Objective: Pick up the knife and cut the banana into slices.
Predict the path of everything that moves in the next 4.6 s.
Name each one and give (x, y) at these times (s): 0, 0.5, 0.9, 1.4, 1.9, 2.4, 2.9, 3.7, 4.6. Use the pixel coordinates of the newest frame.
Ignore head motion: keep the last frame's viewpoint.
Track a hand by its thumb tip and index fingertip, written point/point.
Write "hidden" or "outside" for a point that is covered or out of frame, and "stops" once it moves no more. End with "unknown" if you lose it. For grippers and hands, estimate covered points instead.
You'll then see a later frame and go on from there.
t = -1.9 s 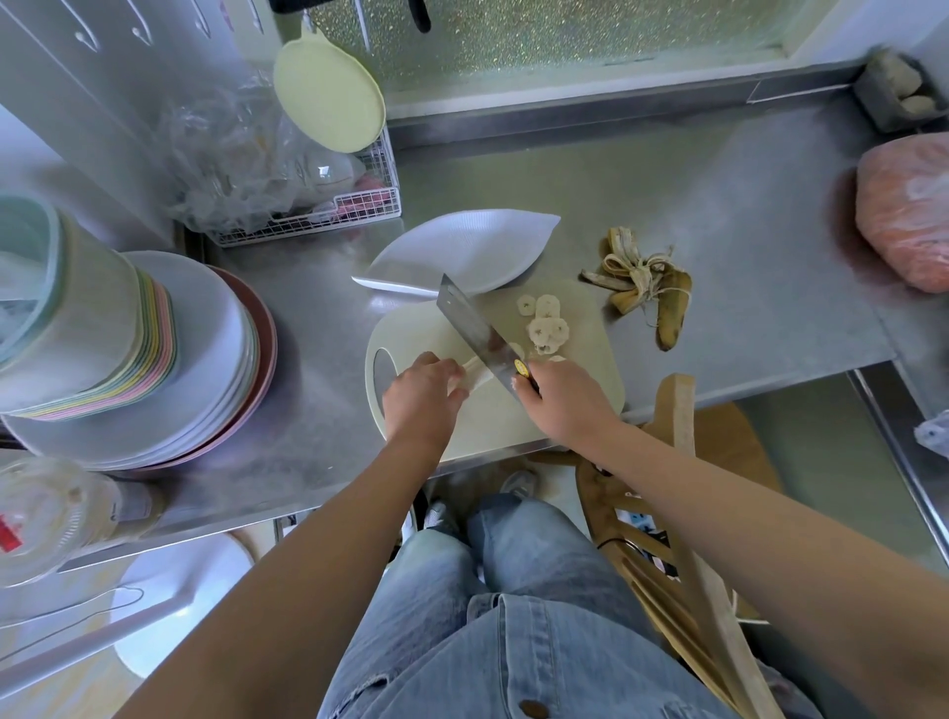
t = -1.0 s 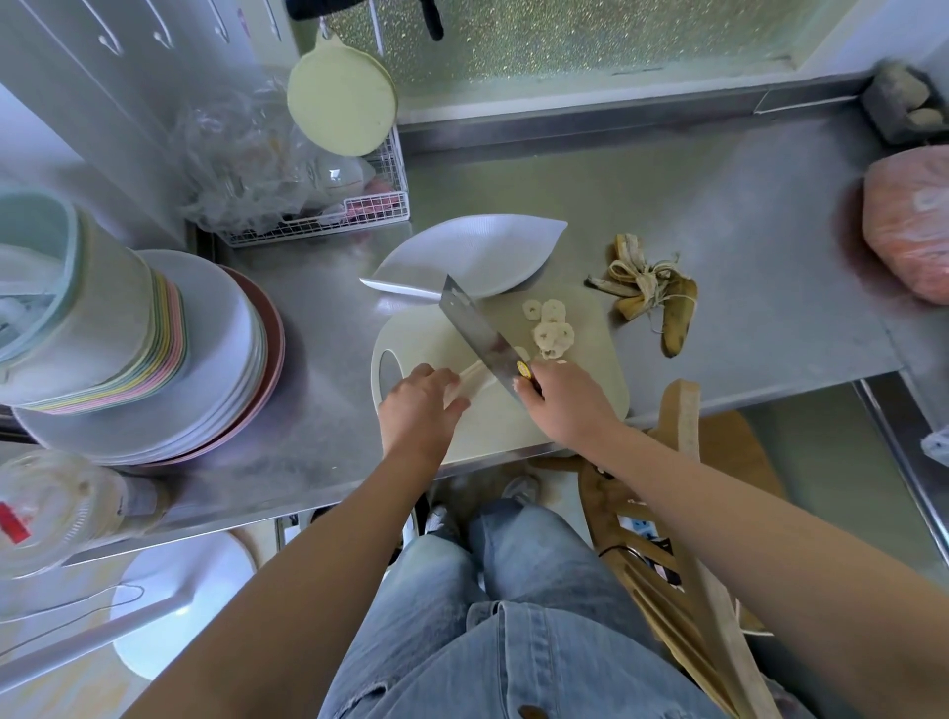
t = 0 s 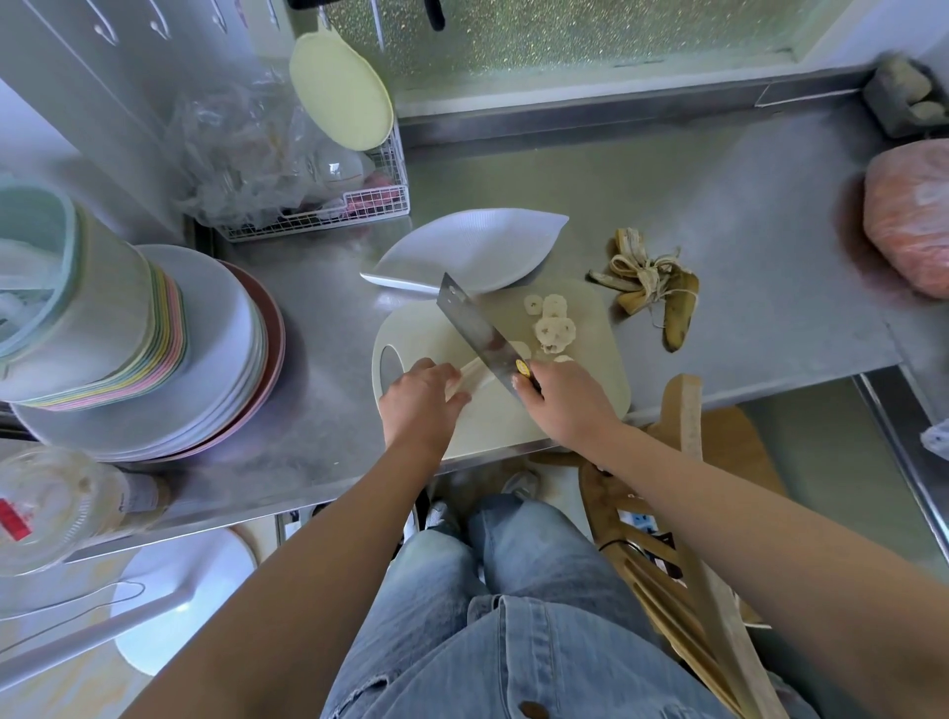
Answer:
cleaver knife with black handle: (486, 341) (478, 347) (485, 339) (481, 347) (484, 339) (477, 350) (483, 343) (481, 348) (493, 361)
left hand: (465, 385)/(457, 371) (466, 383)/(458, 367) (465, 384)/(458, 370) (465, 385)/(457, 369) (464, 385)/(457, 371) (465, 385)/(457, 371) (463, 396)/(450, 374) (463, 393)/(447, 375) (512, 377)/(500, 389)
right hand: (518, 373)/(536, 394) (511, 381)/(522, 397) (516, 374)/(533, 395) (511, 382)/(525, 397) (517, 371)/(534, 393) (509, 385)/(522, 399) (514, 374)/(534, 395) (510, 386)/(537, 406) (522, 420)/(490, 413)

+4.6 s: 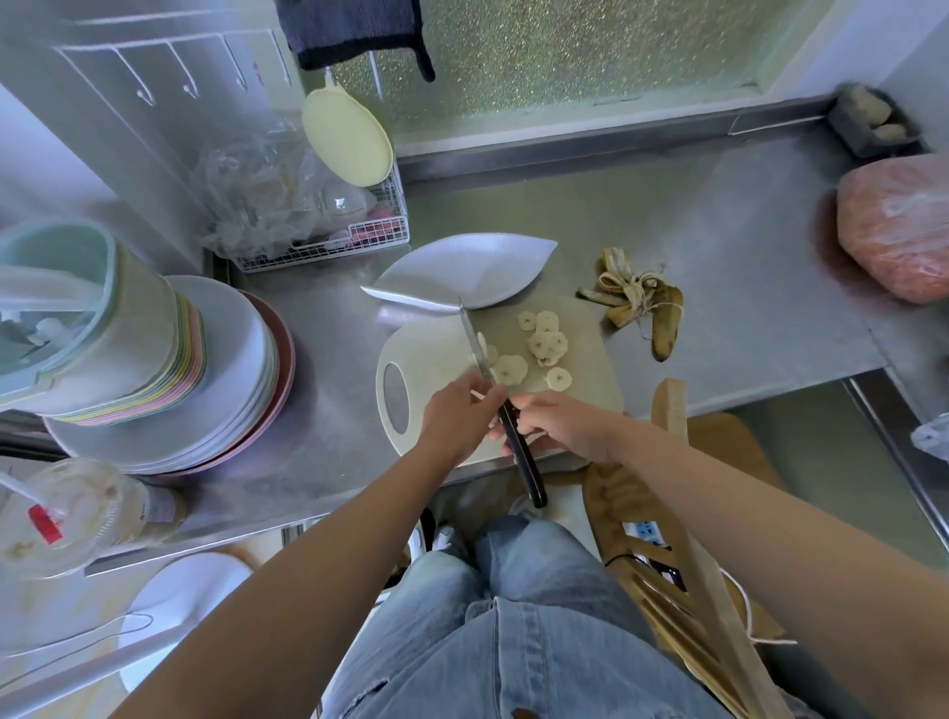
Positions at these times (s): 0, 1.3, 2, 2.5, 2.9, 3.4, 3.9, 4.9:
cleaver knife with black handle: (488, 371) (461, 374) (462, 389) (464, 389) (455, 385) (481, 352) (540, 339) (489, 388)
pile of banana slices: (544, 345) (544, 345) (544, 345) (540, 338) (523, 331) (507, 336) stops
left hand: (506, 385)/(496, 398) (453, 402)/(474, 411) (442, 407)/(453, 414) (441, 407)/(452, 423) (426, 412)/(435, 427) (490, 401)/(484, 378) (549, 404)/(544, 382) (440, 384)/(423, 382)
right hand: (517, 425)/(487, 421) (479, 402)/(447, 376) (496, 400)/(474, 368) (498, 369)/(488, 343) (502, 365)/(505, 333) (500, 346)/(492, 353) (541, 366)/(526, 345) (520, 412)/(512, 385)

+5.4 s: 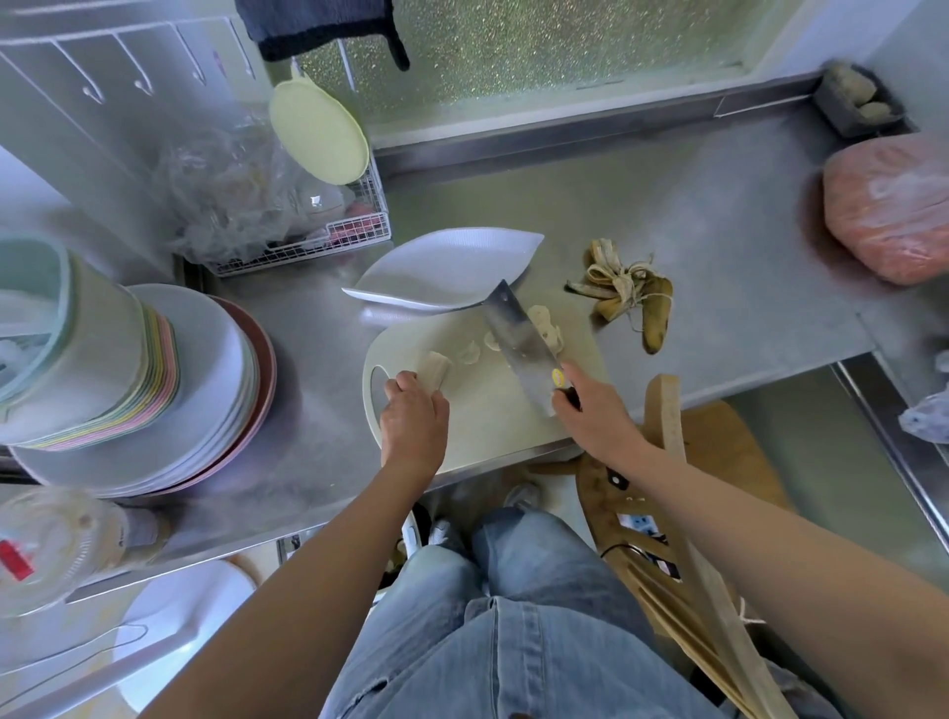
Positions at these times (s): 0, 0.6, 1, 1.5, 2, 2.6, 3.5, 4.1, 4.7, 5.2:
cleaver knife with black handle: (529, 351) (529, 358) (505, 379) (518, 347) (506, 337) (506, 344) (491, 347) (487, 344) (484, 354) (485, 346)
peeled banana: (432, 374) (431, 373) (432, 372) (465, 369) (479, 372) (481, 372) (473, 377) stops
left hand: (431, 388)/(414, 384) (430, 387)/(413, 384) (432, 386)/(415, 384) (457, 379)/(444, 364) (475, 385)/(468, 362) (475, 383)/(469, 364) (470, 386)/(461, 370) stops
right hand: (555, 389)/(551, 368) (559, 390)/(558, 383) (538, 404)/(537, 401) (549, 387)/(542, 381) (541, 373)/(544, 378) (544, 371)/(541, 360) (529, 380)/(539, 387) (527, 376)/(538, 385) (523, 389)/(526, 397) (524, 379)/(537, 387)

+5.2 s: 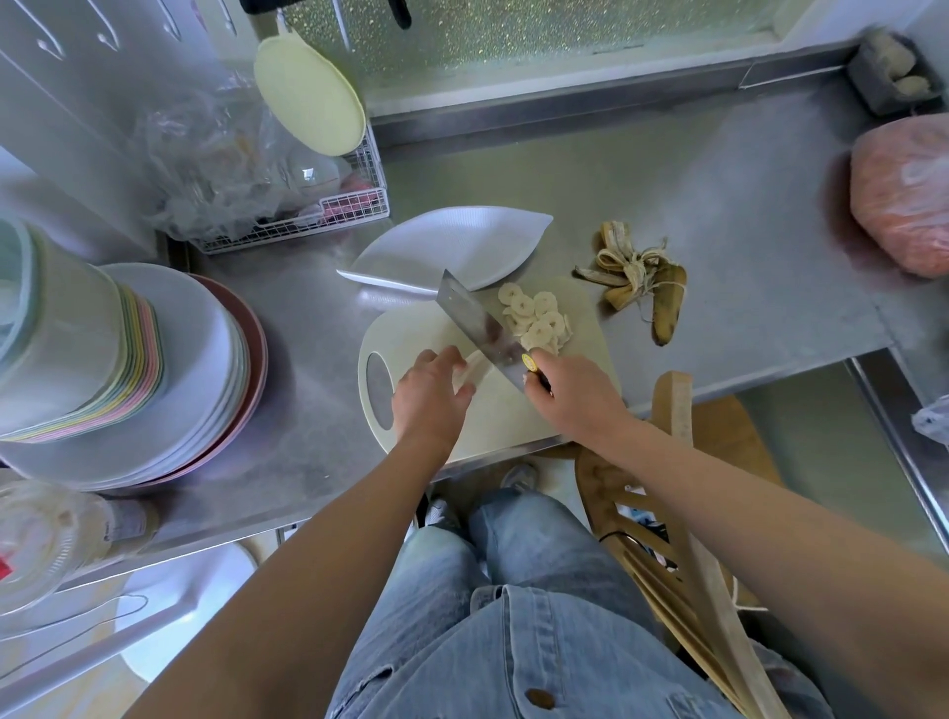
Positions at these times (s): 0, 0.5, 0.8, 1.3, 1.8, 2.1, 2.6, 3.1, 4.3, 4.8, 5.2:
cleaver knife with black handle: (488, 336) (484, 345) (484, 335) (478, 349) (483, 340) (481, 345) (481, 337) (470, 342) (527, 344) (485, 346) (474, 348)
right hand: (529, 372)/(542, 382) (524, 382)/(538, 393) (529, 371)/(546, 382) (520, 384)/(534, 395) (528, 374)/(547, 386) (522, 381)/(540, 391) (525, 376)/(542, 390) (517, 378)/(531, 387) (555, 380)/(567, 400) (525, 380)/(548, 395) (517, 387)/(537, 401)

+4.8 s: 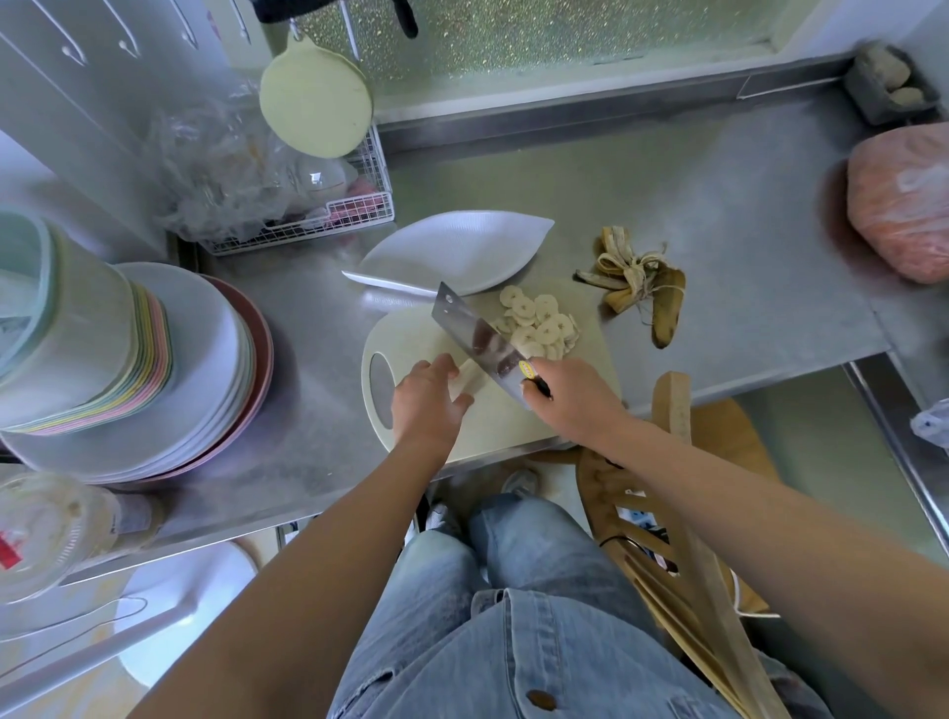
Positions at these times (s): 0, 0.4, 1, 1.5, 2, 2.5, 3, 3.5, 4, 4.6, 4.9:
cleaver knife with black handle: (486, 345) (476, 348) (476, 342) (477, 350) (482, 342) (477, 348) (477, 343) (470, 347) (468, 341) (471, 342) (464, 348)
right hand: (526, 380)/(548, 394) (518, 387)/(537, 400) (521, 376)/(540, 387) (522, 394)/(541, 404) (526, 379)/(547, 390) (517, 388)/(533, 398) (522, 379)/(542, 391) (513, 386)/(529, 397) (513, 377)/(532, 389) (512, 380)/(532, 392) (508, 387)/(523, 399)

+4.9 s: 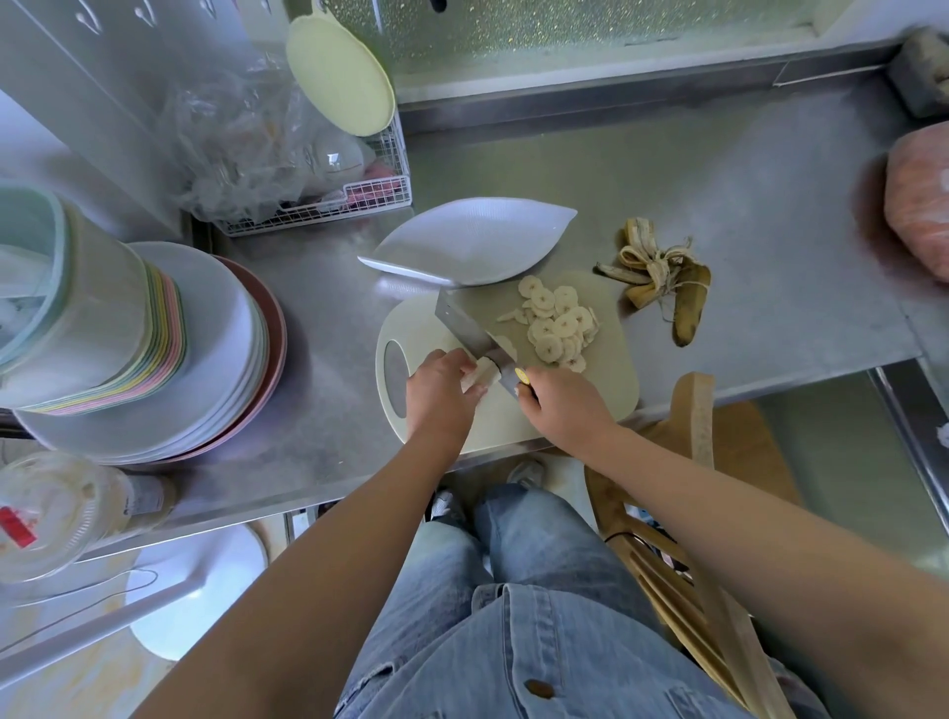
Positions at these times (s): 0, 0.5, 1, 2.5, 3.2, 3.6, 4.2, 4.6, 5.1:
cleaver knife with black handle: (480, 340) (487, 335) (483, 340) (519, 341) (495, 340) (493, 339) (483, 338) stops
right hand: (523, 382)/(539, 394) (532, 374)/(552, 387) (524, 383)/(539, 393) (556, 374)/(573, 390) (540, 379)/(564, 394) (536, 375)/(555, 389) (522, 378)/(540, 392) (528, 373)/(547, 389) (520, 378)/(537, 391)

